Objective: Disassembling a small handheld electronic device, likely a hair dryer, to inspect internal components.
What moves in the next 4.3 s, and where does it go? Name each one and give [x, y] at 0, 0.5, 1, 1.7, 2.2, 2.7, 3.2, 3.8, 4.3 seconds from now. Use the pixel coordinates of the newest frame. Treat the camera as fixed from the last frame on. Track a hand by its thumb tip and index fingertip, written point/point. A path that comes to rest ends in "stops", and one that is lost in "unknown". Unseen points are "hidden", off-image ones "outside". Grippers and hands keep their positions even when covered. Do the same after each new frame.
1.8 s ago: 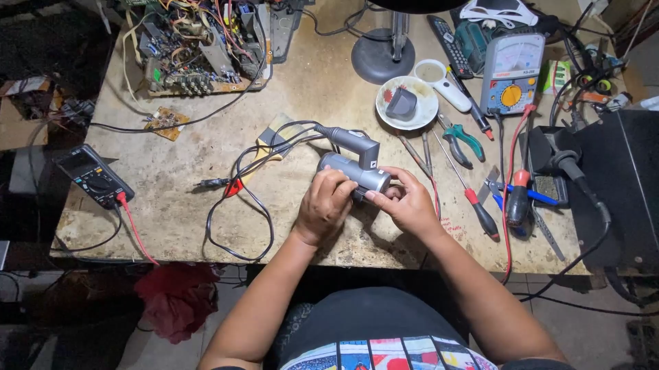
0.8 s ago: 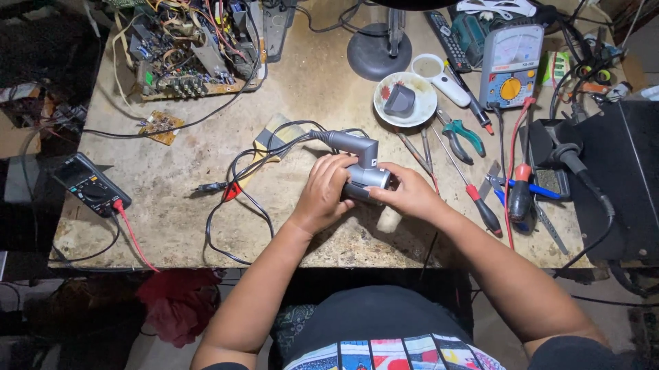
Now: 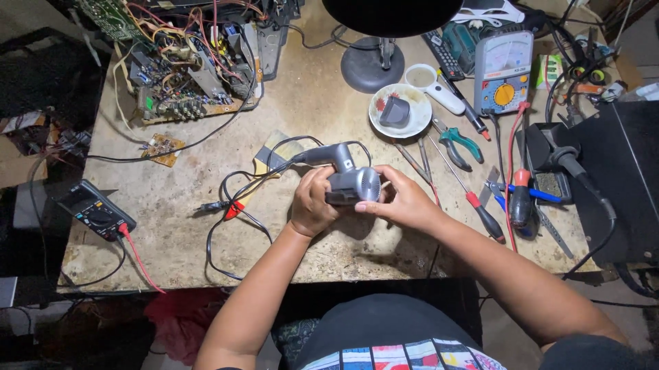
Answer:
gray folding hair dryer: [350, 180] [331, 196] [316, 184] [326, 189] [332, 181] [336, 180] [335, 189] [324, 185] [335, 173]
flat dark metal blade: [342, 195] [304, 205] [290, 174] [300, 175] hidden hidden hidden hidden hidden
left hand: [346, 189]/[329, 190] [351, 221]/[308, 199] [324, 182]/[329, 169] [318, 179]/[328, 175] [322, 158]/[351, 178] [328, 167]/[341, 175] [328, 177]/[341, 181] [325, 172]/[332, 183] [359, 191]/[327, 176]
right hand: [361, 209]/[367, 173] [358, 212]/[356, 193] [352, 175]/[353, 166] [360, 180]/[360, 174] [353, 158]/[353, 152] [356, 172]/[365, 155] [353, 187]/[363, 162] [348, 183]/[356, 161] [376, 218]/[373, 210]

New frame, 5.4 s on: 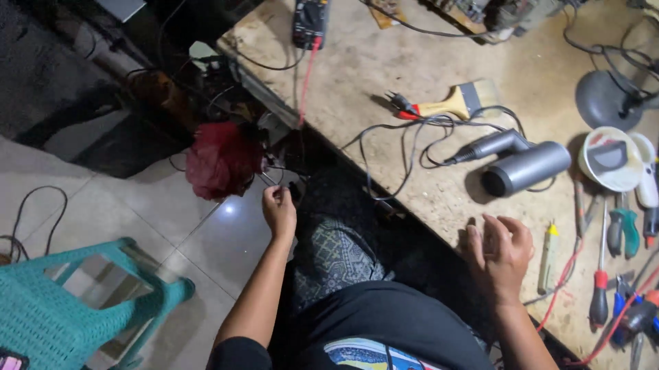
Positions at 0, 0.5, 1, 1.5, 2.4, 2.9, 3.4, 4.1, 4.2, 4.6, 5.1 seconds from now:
plastic bag of pry tools: hidden hidden hidden hidden [214, 250] [501, 16] [522, 20] [454, 41] [456, 44] [466, 65] [466, 72]
translucent plastic sheet: hidden hidden hidden hidden hidden hidden hidden [478, 64] [481, 65] [496, 48] [496, 48]
flat dark metal blade: [278, 192] [234, 165] [228, 179] [237, 193] [173, 230] outside hidden hidden hidden hidden hidden
left hand: [285, 189]/[281, 189] [238, 168]/[231, 163] [233, 182]/[224, 184] [239, 193]/[236, 189] [191, 230]/[190, 225] outside [561, 14]/outside [443, 80]/[424, 59] [442, 83]/[422, 59] [437, 89]/[426, 62] [450, 79]/[439, 35]
right hand: [469, 229]/[485, 216] [444, 233]/[452, 220] [442, 227]/[450, 213] [443, 230]/[451, 215] [456, 209]/[461, 195] [476, 93]/[503, 40] [491, 57]/[491, 54] [502, 49]/[521, 44] [523, 45]/[570, 13] [526, 54]/[502, 62] [490, 79]/[489, 73]

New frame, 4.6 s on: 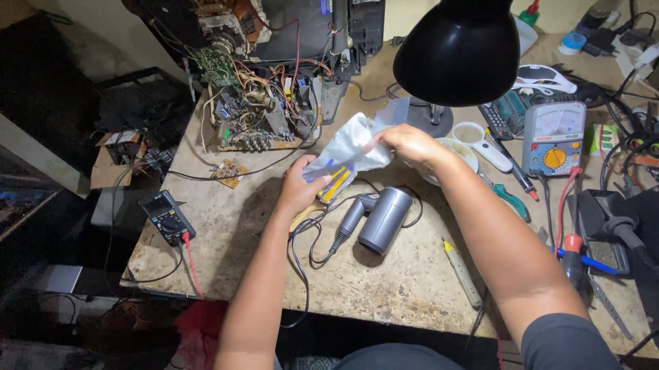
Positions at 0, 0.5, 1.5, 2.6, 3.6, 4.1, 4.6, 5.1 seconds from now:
plastic bag of pry tools: [346, 156] [343, 163] [385, 153] [384, 160] stops
thin metal spudger: hidden [368, 156] [480, 177] [409, 224] [387, 244] [386, 246] stops
left hand: [329, 180]/[317, 159] [329, 176]/[307, 146] [370, 166]/[354, 134] [394, 198]/[398, 196] [404, 209]/[399, 193] [401, 223]/[393, 195] [401, 226]/[398, 194] [401, 221]/[403, 198]
right hand: [385, 140]/[370, 148] [366, 164]/[367, 157] [516, 178]/[521, 179] [411, 228]/[404, 223] [397, 247]/[395, 250] [392, 250]/[386, 251] [398, 262]/[389, 260] [400, 260]/[395, 258]

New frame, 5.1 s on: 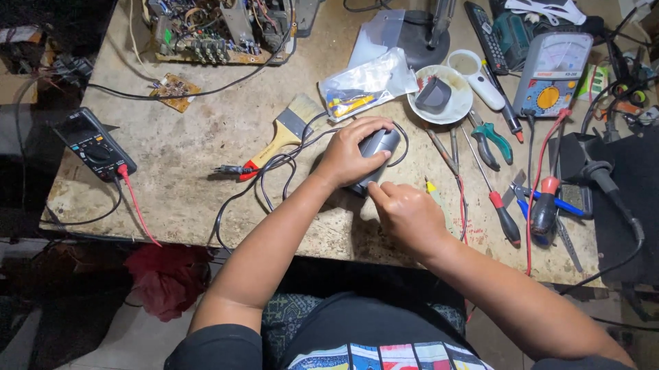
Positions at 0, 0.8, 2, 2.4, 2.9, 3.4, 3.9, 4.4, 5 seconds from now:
left hand: [387, 155]/[391, 130] [378, 135]/[390, 124] [389, 174]/[396, 133] [393, 166]/[398, 130] [392, 161]/[397, 129] [393, 163]/[394, 131] [393, 162]/[394, 129] [394, 161]/[394, 129] [397, 167]/[402, 138]
right hand: [383, 198]/[377, 196] [380, 192]/[377, 187] [369, 188]/[366, 195] [381, 195]/[377, 198] [385, 203]/[371, 194] [393, 198]/[386, 200] [395, 198]/[383, 194] [394, 197]/[377, 191] [368, 202]/[371, 205]

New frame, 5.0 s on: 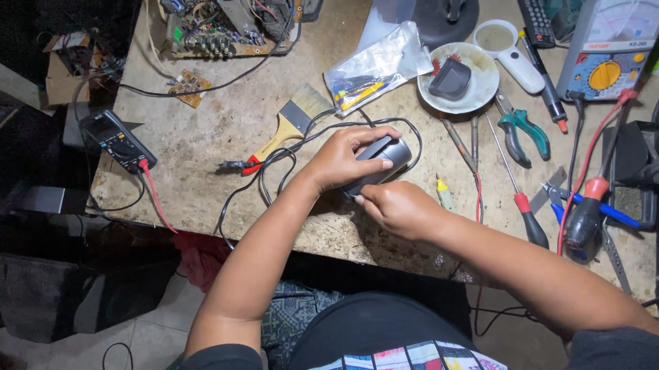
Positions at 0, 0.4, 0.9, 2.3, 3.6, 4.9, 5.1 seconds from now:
gray folding hair dryer: [379, 164] [377, 167] [378, 170] [371, 169] [367, 165] [366, 174] [358, 174]
thin metal spudger: [355, 197] hidden hidden hidden hidden [359, 209] [380, 189]
flat dark metal blade: [374, 148] [373, 151] [373, 154] [367, 150] [369, 140] [347, 140] [333, 137]
left hand: [390, 169]/[398, 137] [387, 169]/[394, 138] [389, 169]/[396, 137] [383, 168]/[385, 141] [373, 151]/[358, 165] [360, 150]/[355, 159] [349, 148]/[340, 157]
right hand: [363, 204]/[369, 206] [368, 207]/[367, 200] [371, 208]/[373, 204] [362, 212]/[369, 204] [354, 201]/[368, 208] [371, 216]/[377, 224] [380, 193]/[386, 209]

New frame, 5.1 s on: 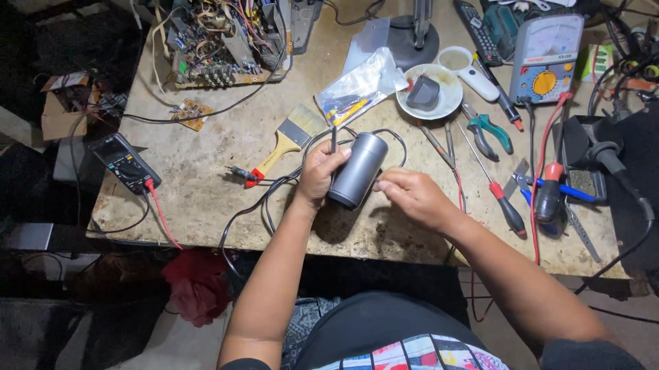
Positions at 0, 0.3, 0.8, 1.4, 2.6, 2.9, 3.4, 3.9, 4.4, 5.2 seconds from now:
gray folding hair dryer: [357, 171] [340, 159] [350, 171] [336, 171] [343, 180] [342, 183] [348, 178] [350, 175] [347, 176] [352, 152]
thin metal spudger: [379, 179] [394, 166] [401, 150] [377, 136] [386, 134] [394, 158] [370, 199] hidden hidden [394, 195]
flat dark metal blade: [334, 140] [314, 141] [317, 151] hidden hidden [331, 153] [329, 162] [322, 178] [322, 163] hidden
left hand: [348, 148]/[340, 157] [321, 136]/[321, 154] [330, 154]/[328, 154] [317, 153]/[339, 151] [331, 157]/[332, 170] [327, 156]/[332, 170] [349, 180]/[330, 174] [354, 183]/[337, 167] [343, 172]/[330, 169] [351, 164]/[321, 160]
right hand: [380, 181]/[386, 196] [378, 179]/[386, 173] [379, 146]/[382, 132] [349, 143]/[355, 147] [362, 139]/[361, 134] [374, 167]/[373, 153] [342, 214]/[367, 168] [377, 174]/[359, 198] [375, 167]/[360, 193] [366, 213]/[369, 170]

